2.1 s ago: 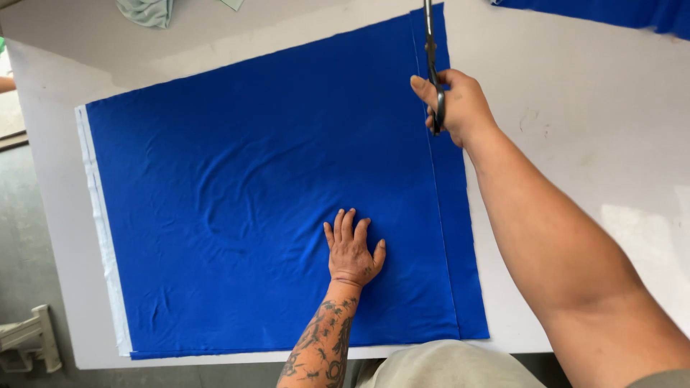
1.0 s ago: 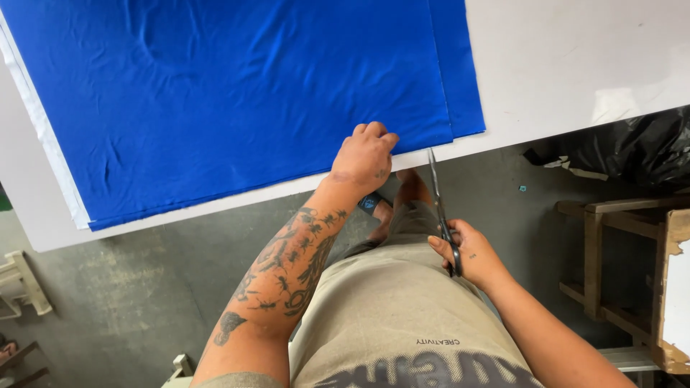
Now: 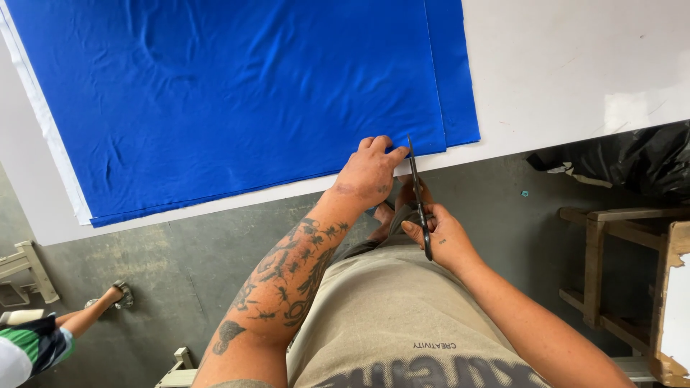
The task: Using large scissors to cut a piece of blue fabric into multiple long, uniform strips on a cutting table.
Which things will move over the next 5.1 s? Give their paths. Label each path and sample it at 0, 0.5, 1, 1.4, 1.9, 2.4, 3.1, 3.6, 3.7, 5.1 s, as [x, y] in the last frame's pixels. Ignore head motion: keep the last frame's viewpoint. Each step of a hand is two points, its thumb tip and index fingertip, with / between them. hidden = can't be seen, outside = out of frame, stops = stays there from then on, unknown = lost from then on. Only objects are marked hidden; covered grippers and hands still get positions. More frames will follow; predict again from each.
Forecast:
large black-handled scissors: [419, 196] [420, 197] [414, 174] [416, 176] [413, 156] [408, 134] [403, 110] [398, 82] [399, 85] [394, 40]
left hand: [389, 167]/[403, 153] [388, 172]/[402, 154] [387, 173]/[400, 154] [386, 177]/[398, 161] [381, 182]/[393, 178] [383, 185]/[390, 184] [383, 188]/[388, 190] [380, 186]/[387, 190] [380, 184]/[387, 189] outside
right hand: [400, 223]/[419, 214] [402, 221]/[417, 217] [395, 196]/[412, 194] [399, 197]/[412, 196] [395, 180]/[408, 182] [390, 154]/[407, 160] [384, 131]/[401, 139] [379, 103]/[398, 116] [379, 107]/[398, 118] [372, 58]/[392, 76]

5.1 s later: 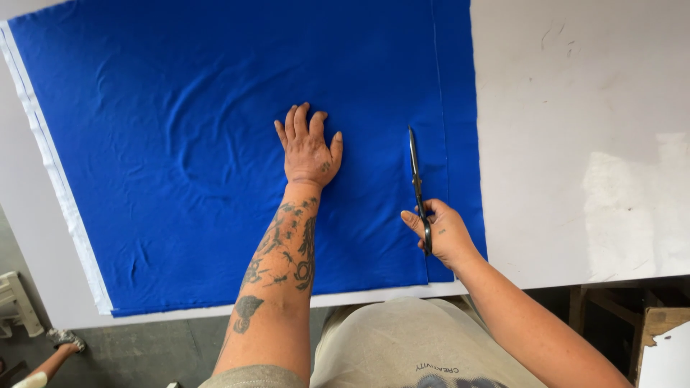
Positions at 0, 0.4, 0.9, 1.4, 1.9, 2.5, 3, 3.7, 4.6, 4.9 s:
large black-handled scissors: [418, 190] [415, 166] [412, 141] [409, 125] [409, 112] [405, 87] [401, 70] [397, 33] outside outside
right hand: [400, 211]/[414, 214] [396, 187]/[412, 190] [393, 162]/[411, 168] [390, 144]/[408, 154] [388, 131]/[407, 141] [385, 101]/[401, 118] [380, 81]/[397, 99] [376, 43]/[394, 69] [367, 3]/[387, 30] outside/[386, 20]

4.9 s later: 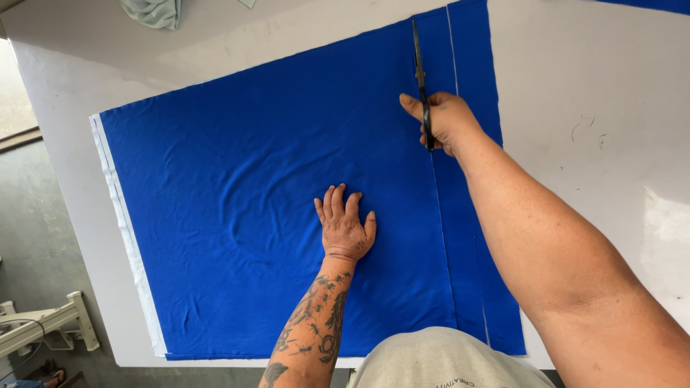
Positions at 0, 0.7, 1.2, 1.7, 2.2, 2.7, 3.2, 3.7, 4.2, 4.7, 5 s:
large black-handled scissors: [422, 83] [450, 100] [465, 373] outside [439, 386] [437, 381] [438, 377] [435, 361] [434, 358] [433, 350] [430, 333]
left hand: [370, 213]/[358, 195] [376, 209]/[363, 192] [383, 237]/[375, 216] [414, 354]/[412, 331] [421, 355]/[424, 328] [421, 358]/[426, 330] [421, 360]/[426, 333] [420, 361]/[426, 336] [412, 364]/[419, 353] [409, 367]/[412, 363] [413, 370]/[415, 362]
right hand: [399, 94]/[418, 110] [426, 139]/[438, 134] outside/[461, 384] outside outside outside outside outside/[433, 373] [416, 386]/[431, 370] [417, 373]/[429, 363] [414, 357]/[427, 346]

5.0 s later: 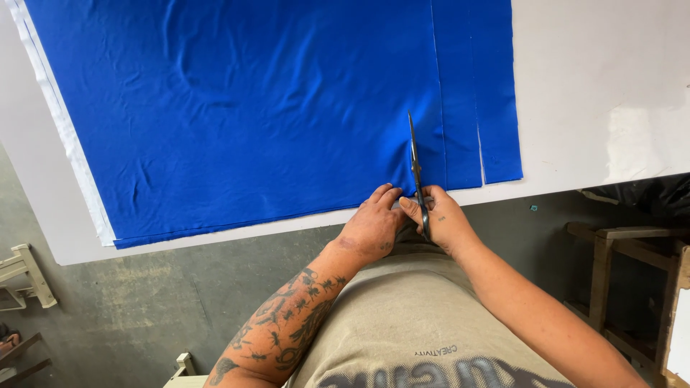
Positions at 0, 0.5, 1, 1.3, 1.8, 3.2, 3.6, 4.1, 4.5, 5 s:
large black-handled scissors: [417, 176] [416, 161] [415, 152] [411, 128] [409, 107] [401, 58] [399, 40] [398, 24] [394, 6] outside
left hand: [398, 223]/[400, 219] [395, 226]/[398, 223] [394, 226]/[398, 225] [392, 223]/[398, 224] [393, 220]/[398, 221] [319, 17]/outside stops
right hand: [400, 199]/[413, 197] [396, 184]/[412, 186] [397, 172]/[410, 177] [392, 147]/[409, 155] [388, 126]/[407, 137] [379, 80]/[399, 91] [376, 58]/[399, 75] [375, 43]/[396, 61] [373, 26]/[392, 43] outside/[388, 17]

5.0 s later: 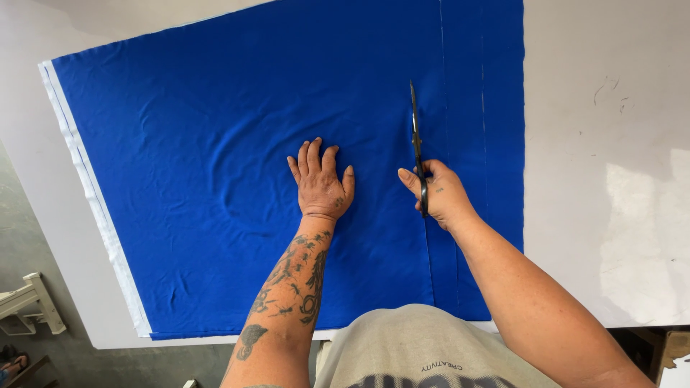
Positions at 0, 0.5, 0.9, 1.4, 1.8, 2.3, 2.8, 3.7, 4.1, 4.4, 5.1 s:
large black-handled scissors: [417, 148] [414, 123] [413, 120] [410, 99] [406, 74] [404, 58] [403, 52] [424, 140] [437, 341] [448, 368] [413, 362]
left hand: [348, 168]/[335, 149] [347, 169]/[334, 149] [347, 169]/[334, 149] [347, 170]/[334, 150] [346, 170]/[333, 150] [345, 170]/[332, 150] [345, 170]/[332, 151] [348, 165]/[333, 146] [358, 193]/[346, 169] [382, 308]/[379, 290] [395, 322]/[400, 298]
right hand: [397, 168]/[413, 175] [392, 140]/[409, 152] [391, 139]/[408, 149] [388, 118]/[404, 131] [383, 85]/[401, 105] [381, 68]/[399, 90] [380, 65]/[398, 84] [394, 185]/[416, 167] [427, 376]/[436, 354] outside/[448, 383] outside/[414, 370]

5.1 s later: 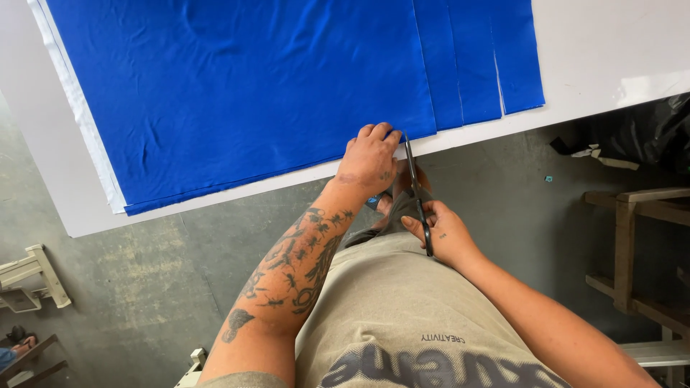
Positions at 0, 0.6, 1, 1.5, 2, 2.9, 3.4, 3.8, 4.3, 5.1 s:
large black-handled scissors: [416, 194] [411, 184] [411, 182] [411, 175] [409, 167] [403, 129] [401, 124] [396, 100] [390, 75] [389, 54]
left hand: [394, 161]/[397, 134] [392, 162]/[398, 135] [391, 163]/[398, 136] [392, 163]/[400, 136] [391, 164]/[399, 143] [384, 173]/[389, 174] [385, 175]/[389, 180] [388, 175]/[387, 177] [384, 175]/[386, 177] [282, 3]/outside
right hand: [401, 219]/[419, 212] [395, 210]/[413, 204] [397, 206]/[415, 203] [394, 200]/[411, 196] [395, 192]/[410, 191] [383, 152]/[401, 156] [382, 149]/[397, 150] [378, 123]/[395, 131] [369, 94]/[390, 106] [369, 76]/[388, 89]

